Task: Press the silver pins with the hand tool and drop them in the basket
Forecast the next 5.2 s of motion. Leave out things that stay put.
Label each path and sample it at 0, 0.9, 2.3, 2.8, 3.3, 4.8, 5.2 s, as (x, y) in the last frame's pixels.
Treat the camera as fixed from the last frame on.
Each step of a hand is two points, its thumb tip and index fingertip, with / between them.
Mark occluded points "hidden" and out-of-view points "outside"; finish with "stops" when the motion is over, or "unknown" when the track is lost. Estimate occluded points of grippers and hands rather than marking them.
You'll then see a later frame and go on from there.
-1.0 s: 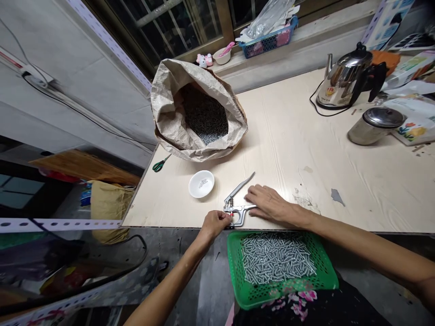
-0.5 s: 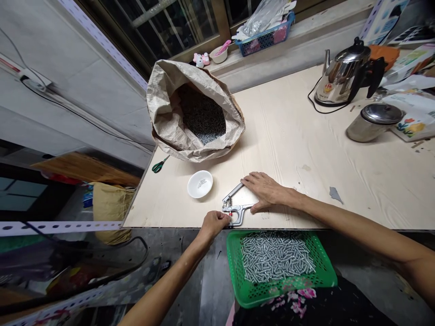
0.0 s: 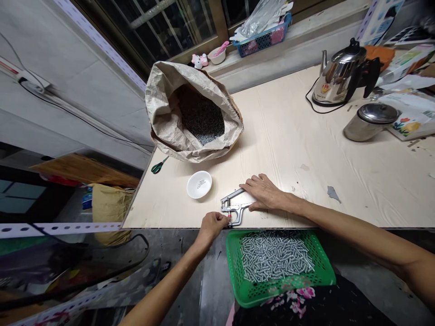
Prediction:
silver hand press pliers: (236, 207) (243, 200) (233, 207) stops
right hand: (249, 209)/(242, 190) (251, 199)/(252, 194) (253, 177)/(250, 182) (252, 177)/(248, 181) (251, 177)/(248, 181) (250, 203)/(250, 209) (249, 204)/(249, 208)

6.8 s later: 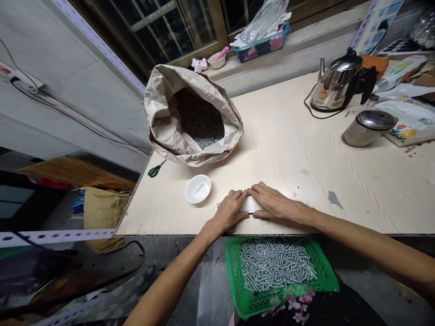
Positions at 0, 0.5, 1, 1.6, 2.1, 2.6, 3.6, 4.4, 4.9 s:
silver hand press pliers: (243, 206) (242, 205) (232, 211) (230, 208) (229, 207) (233, 205) (231, 205) (233, 210) (237, 209)
small silver pin: hidden hidden hidden hidden hidden hidden (223, 217) (226, 221) (231, 222)
left hand: (248, 212)/(251, 194) (248, 205)/(245, 197) (228, 223)/(220, 232) (221, 216)/(221, 226) (202, 191)/(204, 192) (201, 186)/(201, 188) (223, 216)/(224, 218) (230, 221)/(223, 231) (236, 223)/(229, 232)
right hand: (254, 213)/(248, 198) (250, 208)/(247, 197) (249, 210)/(252, 209) (252, 204)/(253, 210) (251, 204)/(252, 209) (252, 201)/(253, 204) (255, 200)/(250, 203) (254, 202)/(253, 204) (244, 184)/(237, 180)

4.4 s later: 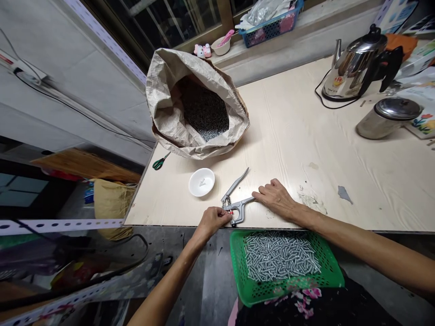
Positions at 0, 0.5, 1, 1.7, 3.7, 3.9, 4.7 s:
silver hand press pliers: (237, 203) (241, 202) (244, 202) (251, 204) (260, 204) (260, 204) (264, 195)
small silver pin: (230, 214) (236, 215) (242, 218) (247, 215) (251, 216) (250, 215) hidden
left hand: (234, 214)/(227, 223) (240, 216)/(234, 224) (243, 218)/(240, 225) (251, 216)/(249, 220) (252, 217)/(249, 224) (251, 217)/(248, 223) (269, 198)/(267, 193)
right hand: (259, 195)/(257, 197) (249, 177)/(242, 173) (242, 178)/(243, 177) (264, 199)/(260, 200) (275, 212)/(267, 181) (274, 209)/(270, 187) (276, 196)/(274, 190)

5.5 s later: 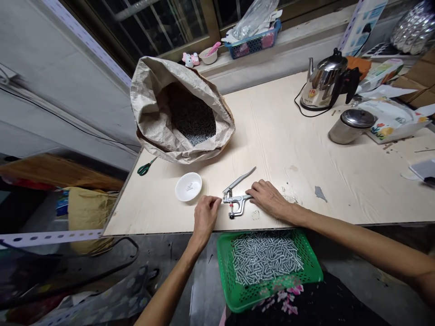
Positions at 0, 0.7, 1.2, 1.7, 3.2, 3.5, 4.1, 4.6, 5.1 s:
silver hand press pliers: (238, 197) (244, 179) (240, 185) (238, 190) (241, 203) (241, 204) (241, 204) (247, 196) (240, 198)
small silver pin: hidden hidden hidden (197, 187) (233, 214) (233, 215) (233, 217) hidden hidden
left hand: (219, 198)/(220, 203) (229, 204)/(232, 207) (188, 190)/(191, 190) (198, 188)/(199, 189) (239, 214)/(229, 224) unknown
right hand: (252, 198)/(249, 196) (259, 182)/(256, 184) (255, 186)/(252, 188) (256, 189)/(249, 190) (250, 208)/(245, 184) (255, 207)/(242, 180) (255, 206)/(250, 188) (256, 201)/(255, 193) (254, 200)/(248, 182)

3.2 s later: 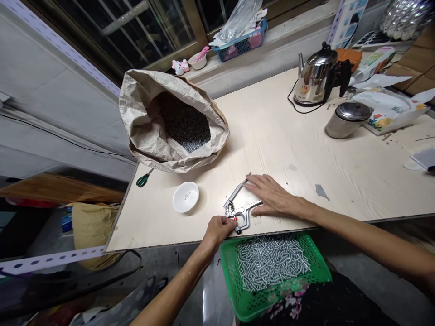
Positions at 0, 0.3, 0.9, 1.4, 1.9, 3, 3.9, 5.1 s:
silver hand press pliers: (241, 208) (242, 209) (242, 210) (247, 201) (240, 204) (244, 184) (237, 195) (234, 200)
small silver pin: (235, 221) (235, 222) (235, 224) hidden hidden (238, 205) hidden hidden
right hand: (251, 213)/(244, 189) (256, 211)/(241, 184) (257, 210)/(250, 192) (257, 205)/(255, 197) (254, 204)/(247, 187) (256, 191)/(256, 191) (252, 197)/(252, 199) (247, 199)/(248, 200)

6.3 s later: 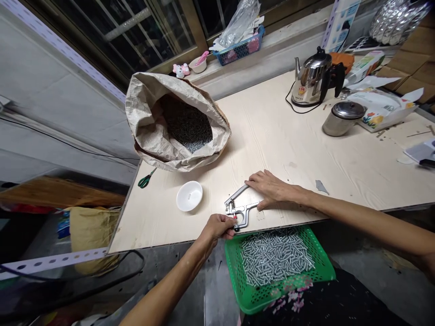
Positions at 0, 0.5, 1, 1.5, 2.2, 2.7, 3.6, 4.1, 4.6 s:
silver hand press pliers: (241, 207) (248, 201) (244, 197) (236, 206) (235, 203) (236, 205) (234, 200) (234, 201) (237, 209)
small silver pin: (235, 220) (229, 219) (224, 217) (219, 216) (223, 217) hidden hidden hidden hidden
small silver pin: hidden hidden hidden hidden hidden hidden (225, 208) (226, 210) (230, 222)
left hand: (241, 219)/(237, 225) (254, 208)/(252, 190) (250, 204)/(250, 195) (218, 214)/(220, 219) (223, 217)/(225, 222) (187, 198)/(188, 199) (226, 209)/(225, 209) (227, 210)/(227, 210) (234, 221)/(232, 228)
right hand: (258, 210)/(246, 187) (260, 209)/(253, 194) (256, 203)/(253, 191) (249, 213)/(251, 206) (248, 204)/(250, 204) (248, 204)/(250, 205) (247, 199)/(248, 201) (248, 201)/(247, 203) (249, 206)/(252, 207)

